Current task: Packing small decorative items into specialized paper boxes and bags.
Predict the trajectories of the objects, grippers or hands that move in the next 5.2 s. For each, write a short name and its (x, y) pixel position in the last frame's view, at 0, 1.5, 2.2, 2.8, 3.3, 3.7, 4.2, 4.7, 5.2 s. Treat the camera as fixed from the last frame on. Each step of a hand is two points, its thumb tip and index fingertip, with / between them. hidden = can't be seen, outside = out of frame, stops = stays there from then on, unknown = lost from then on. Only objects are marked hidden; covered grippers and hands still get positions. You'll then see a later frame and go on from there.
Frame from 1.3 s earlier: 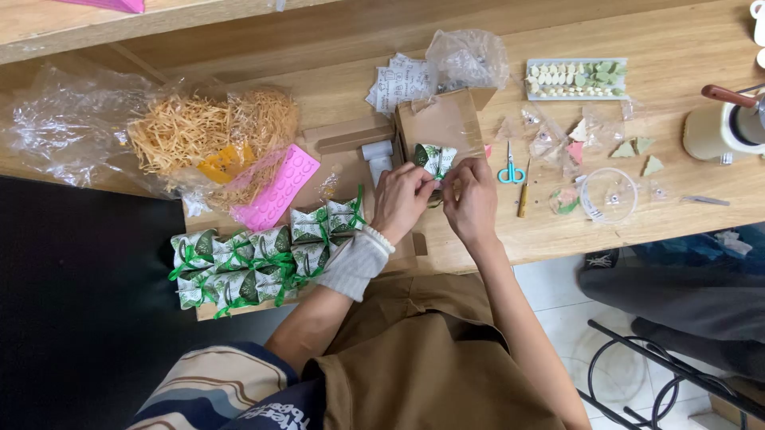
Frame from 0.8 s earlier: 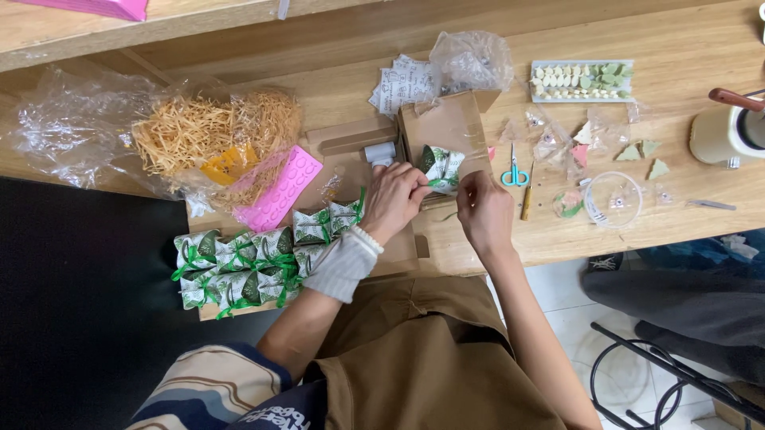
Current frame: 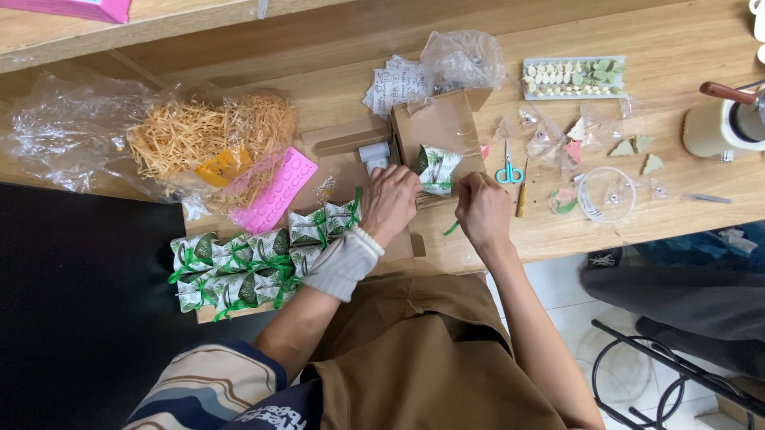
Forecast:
left hand: (412, 189)/(412, 187) (441, 192)/(445, 179) (442, 184)/(443, 183) (442, 182)/(433, 182) (436, 190)/(427, 188) (432, 196)/(422, 193) stops
right hand: (462, 186)/(465, 187) (445, 185)/(441, 175) (449, 181)/(445, 180) (452, 175)/(451, 177) (443, 192)/(439, 176) (446, 190)/(442, 180) (439, 196)/(443, 188) stops

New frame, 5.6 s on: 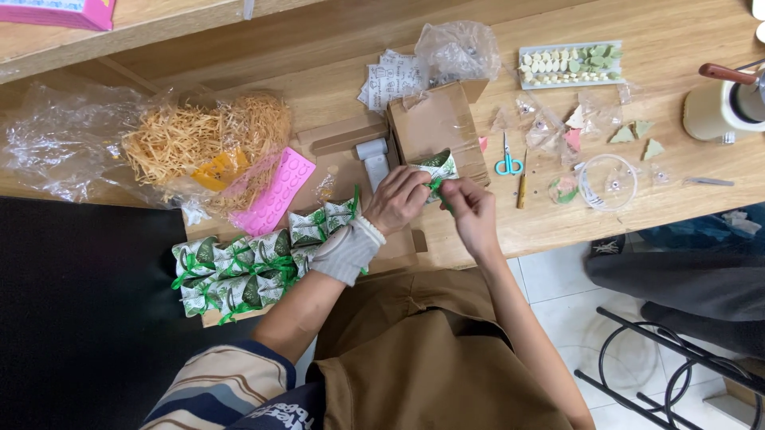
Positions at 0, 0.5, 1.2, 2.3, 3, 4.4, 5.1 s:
left hand: (425, 192)/(421, 191) (420, 197)/(415, 194) (416, 184)/(400, 177) (405, 199)/(402, 195) (431, 197)/(433, 183) (410, 181)/(409, 176) (420, 197)/(423, 204)
right hand: (446, 186)/(440, 191) (449, 193)/(458, 200) (460, 205)/(463, 189) (435, 193)/(440, 180) (439, 197)/(451, 192) (444, 189)/(441, 186) (435, 202)/(439, 212)

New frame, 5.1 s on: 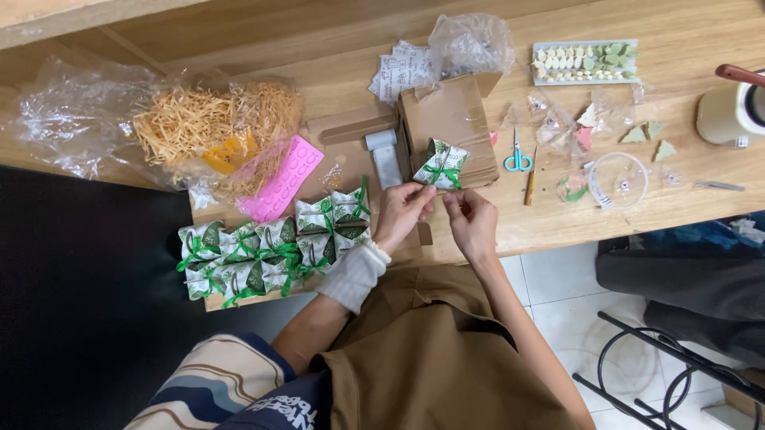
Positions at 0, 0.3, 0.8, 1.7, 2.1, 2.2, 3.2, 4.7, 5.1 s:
green and white gift box with ribbon: (442, 165) (432, 168) (414, 200) (505, 188) stops
clear plastic cup: (611, 183) (611, 183) (611, 183) (611, 183) (611, 183) (611, 183) outside outside outside
left hand: (432, 189)/(435, 196) (425, 224)/(419, 221) (274, 256)/(275, 252) (373, 226)/(403, 199) outside outside (557, 292)/(555, 288) (523, 149)/(522, 116) (537, 155)/(561, 140)
right hand: (447, 194)/(450, 204) (444, 188)/(480, 170) (431, 190)/(433, 189) (370, 276)/(365, 233) (498, 246)/(502, 231) (510, 252)/(513, 240) outside (588, 175)/(597, 155) (597, 169)/(588, 155)

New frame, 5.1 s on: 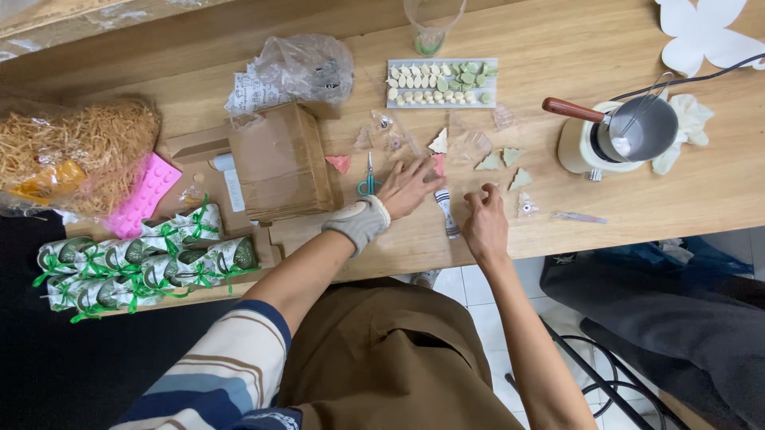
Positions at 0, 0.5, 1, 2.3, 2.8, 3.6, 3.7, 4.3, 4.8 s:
white tree-shaped wax piece: (439, 142) (439, 142) hidden hidden (372, 181) (349, 194) (347, 191) (316, 199) (358, 214)
pink tree-shaped wax piece: (439, 164) (439, 164) hidden hidden (443, 190) (444, 181) stops
left hand: (421, 192)/(444, 180) (391, 216)/(409, 198) (378, 208)/(383, 188) (442, 173)/(446, 152) (387, 193)/(369, 168) (365, 202)/(348, 181) (362, 202)/(345, 181) (333, 208)/(309, 187) (373, 224)/(358, 201)
right hand: (474, 213)/(467, 197) (431, 204)/(417, 189) (428, 159)/(427, 151) (465, 188)/(457, 178) (447, 185)/(448, 184) (505, 137)/(507, 128) (490, 136)/(496, 121) (356, 143)/(360, 131) (498, 208)/(536, 188)

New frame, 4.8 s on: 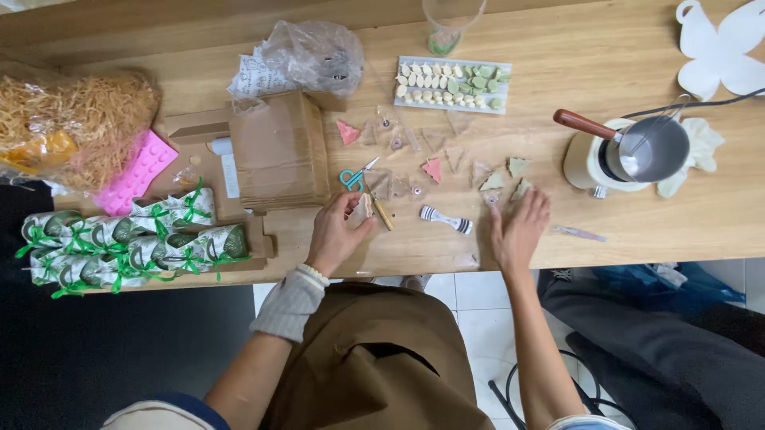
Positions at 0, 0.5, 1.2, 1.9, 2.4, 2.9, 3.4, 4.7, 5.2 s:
white tree-shaped wax piece: (360, 209) (375, 212) (347, 218) (386, 217) (389, 232) (373, 234) (365, 224) (344, 214) (353, 209)
green tree-shaped wax piece: (518, 166) (518, 166) (518, 166) (518, 166) (474, 132) (468, 110) (463, 89) stops
green tree-shaped wax piece: (522, 189) hidden hidden (470, 176) (470, 153) (470, 127) (471, 99) stops
metal tweezers: (580, 233) (580, 233) (510, 136) (542, 144) stops
wooden-handled awl: (381, 211) (381, 211) (381, 211) (381, 211) (381, 211) (381, 211) (381, 211) (390, 223) (518, 188)
left hand: (374, 219)/(360, 196) (387, 224)/(373, 199) (361, 226)/(344, 203) (401, 226)/(387, 201) (403, 243)/(388, 217) (388, 244)/(371, 218) (381, 234)/(356, 203) (359, 223)/(337, 197) (367, 220)/(349, 190)
right hand: (498, 207)/(535, 188) (486, 172)/(497, 146) (517, 142)/(523, 133) (472, 185)/(484, 168) (477, 140)/(489, 117) (473, 144)/(474, 124) (456, 157)/(459, 160) (397, 231)/(410, 227) (517, 202)/(527, 210)

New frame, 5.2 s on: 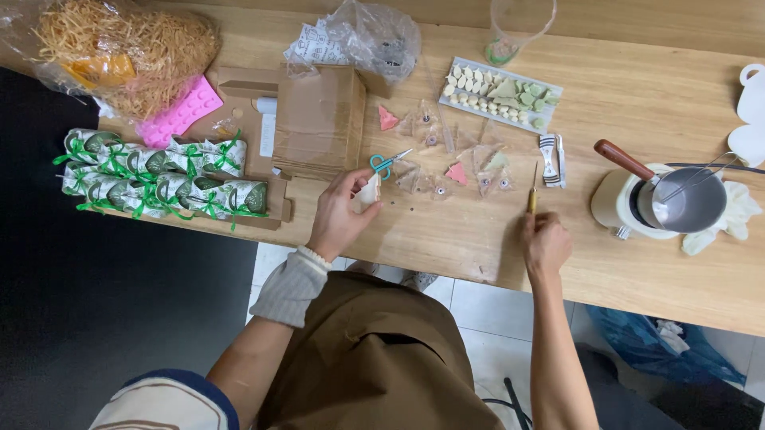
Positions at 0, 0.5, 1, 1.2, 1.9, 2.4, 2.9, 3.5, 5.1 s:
white tree-shaped wax piece: (369, 191) (412, 199) hidden hidden hidden hidden (360, 176) (318, 128) (318, 128)
left hand: (381, 205)/(369, 171) (414, 218)/(410, 174) (419, 219)/(426, 170) (424, 220)/(430, 174) (434, 217)/(432, 170) (442, 226)/(442, 170) (369, 196)/(335, 150) (325, 157)/(307, 151) (459, 225)/(470, 211)
right hand: (527, 215)/(535, 225) (426, 210)/(426, 202) (425, 209)/(428, 202) (429, 209)/(434, 202) (436, 207)/(442, 204) (448, 204)/(457, 203) (533, 215)/(518, 220) (485, 217)/(481, 238) unknown

